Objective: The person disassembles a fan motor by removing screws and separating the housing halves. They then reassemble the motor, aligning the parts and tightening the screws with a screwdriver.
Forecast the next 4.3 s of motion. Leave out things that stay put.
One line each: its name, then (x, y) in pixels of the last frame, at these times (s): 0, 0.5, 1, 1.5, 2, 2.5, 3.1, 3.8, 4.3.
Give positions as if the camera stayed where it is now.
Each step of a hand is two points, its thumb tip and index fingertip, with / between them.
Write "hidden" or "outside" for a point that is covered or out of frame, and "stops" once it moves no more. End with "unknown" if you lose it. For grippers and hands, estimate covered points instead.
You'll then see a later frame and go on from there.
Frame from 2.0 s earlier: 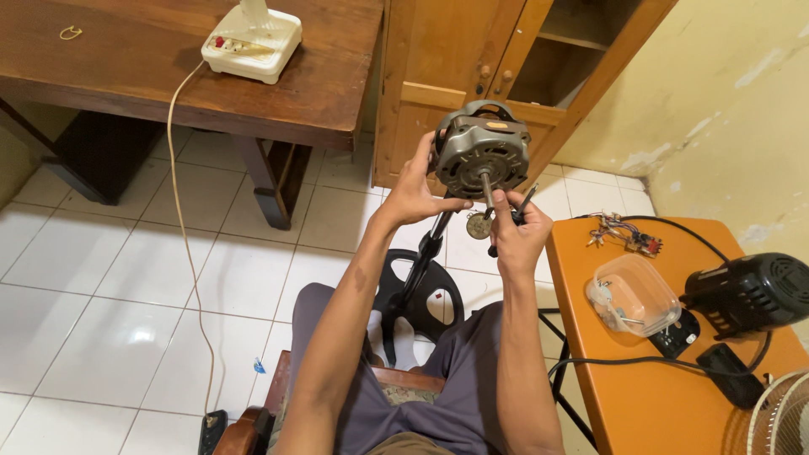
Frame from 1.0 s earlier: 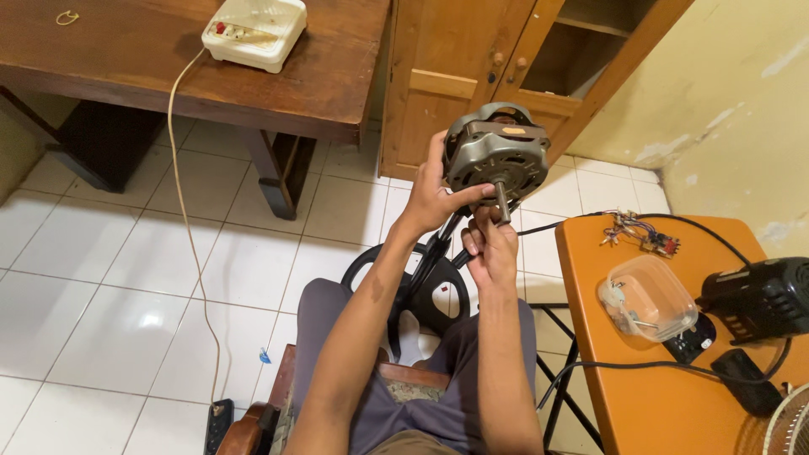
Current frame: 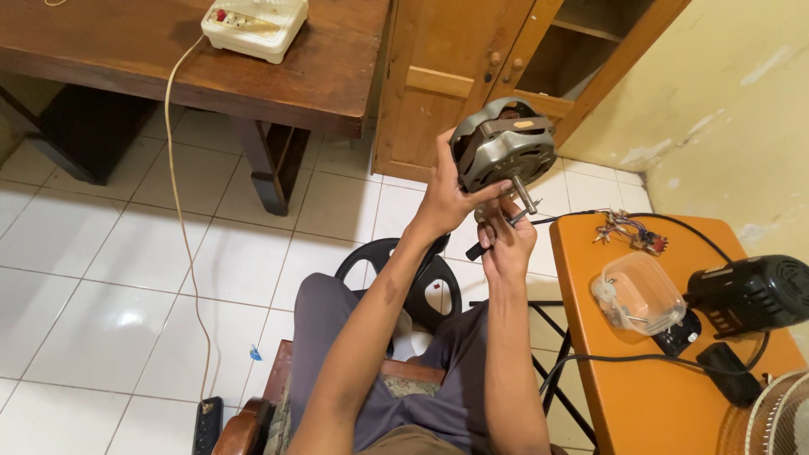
left hand: (507, 185)/(466, 127) (508, 185)/(467, 127) (509, 184)/(468, 127) (506, 183)/(467, 125) (496, 196)/(467, 94) (496, 193)/(470, 106) (503, 181)/(473, 108) (505, 182)/(463, 111) (507, 183)/(465, 114)

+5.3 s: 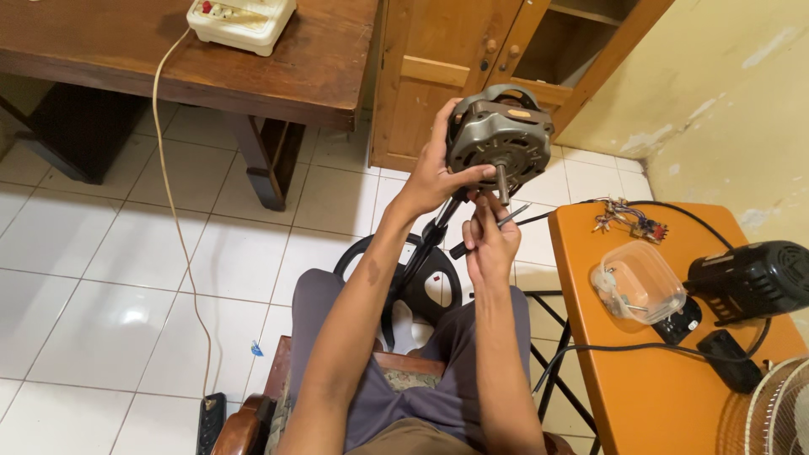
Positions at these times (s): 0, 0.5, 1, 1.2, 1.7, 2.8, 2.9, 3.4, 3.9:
left hand: (494, 172)/(461, 97) (493, 171)/(462, 96) (490, 173)/(459, 98) (489, 173)/(458, 100) (507, 173)/(461, 106) (501, 175)/(459, 105) (501, 174)/(459, 104) (513, 165)/(458, 101) (514, 166)/(458, 108)
right hand: (485, 201)/(481, 192) (485, 196)/(482, 196) (487, 194)/(479, 197) (486, 195)/(480, 198) (494, 195)/(490, 196) (487, 197)/(480, 201) (487, 198)/(483, 201) (503, 197)/(499, 192) (498, 208)/(488, 209)

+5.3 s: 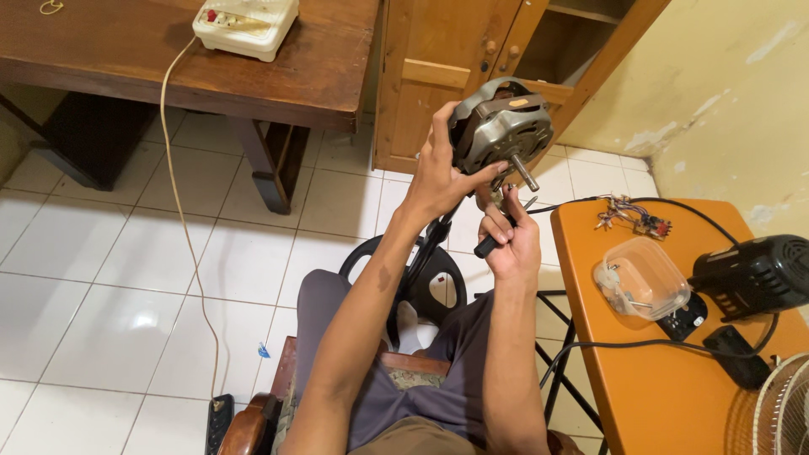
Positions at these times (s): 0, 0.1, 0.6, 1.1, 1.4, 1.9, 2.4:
black-handled screwdriver: (503, 229) (504, 229) (490, 222) (491, 219) (493, 216) stops
right hand: (519, 189)/(507, 188) (519, 189)/(507, 189) (491, 189)/(485, 186) (486, 190)/(482, 188) (489, 187)/(484, 186) (497, 189)/(495, 186) (493, 184)/(492, 186)

